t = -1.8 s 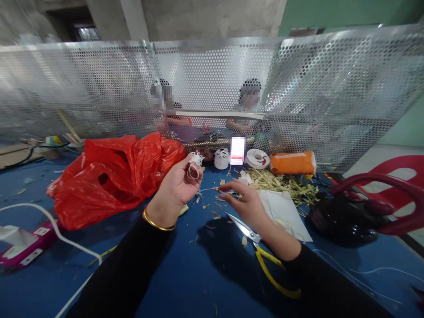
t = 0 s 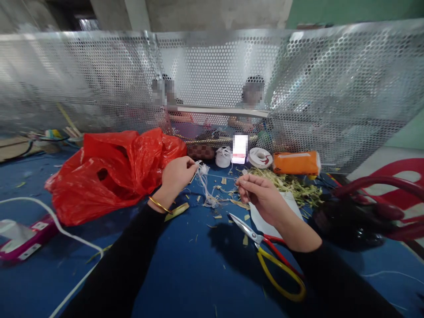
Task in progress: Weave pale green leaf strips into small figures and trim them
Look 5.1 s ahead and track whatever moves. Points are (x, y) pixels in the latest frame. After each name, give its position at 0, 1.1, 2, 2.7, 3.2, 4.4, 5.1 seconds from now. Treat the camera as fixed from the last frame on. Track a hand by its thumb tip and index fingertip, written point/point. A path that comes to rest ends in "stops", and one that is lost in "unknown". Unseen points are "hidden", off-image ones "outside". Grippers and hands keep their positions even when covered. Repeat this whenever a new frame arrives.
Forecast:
bundle of white string: (207, 187) (216, 198) (214, 199) (216, 190) (215, 187) (226, 194) (231, 192)
left hand: (201, 167)/(197, 164) (223, 166)/(221, 169) (226, 173)/(224, 179) (216, 174)/(213, 177) (218, 173)/(216, 178) (235, 182)/(232, 180) (232, 184)/(230, 187)
right hand: (238, 181)/(240, 187) (237, 186)/(235, 186) (248, 176)/(248, 174) (281, 155)/(285, 161) (281, 156)/(271, 163) (235, 185)/(238, 191) (242, 178)/(242, 180)

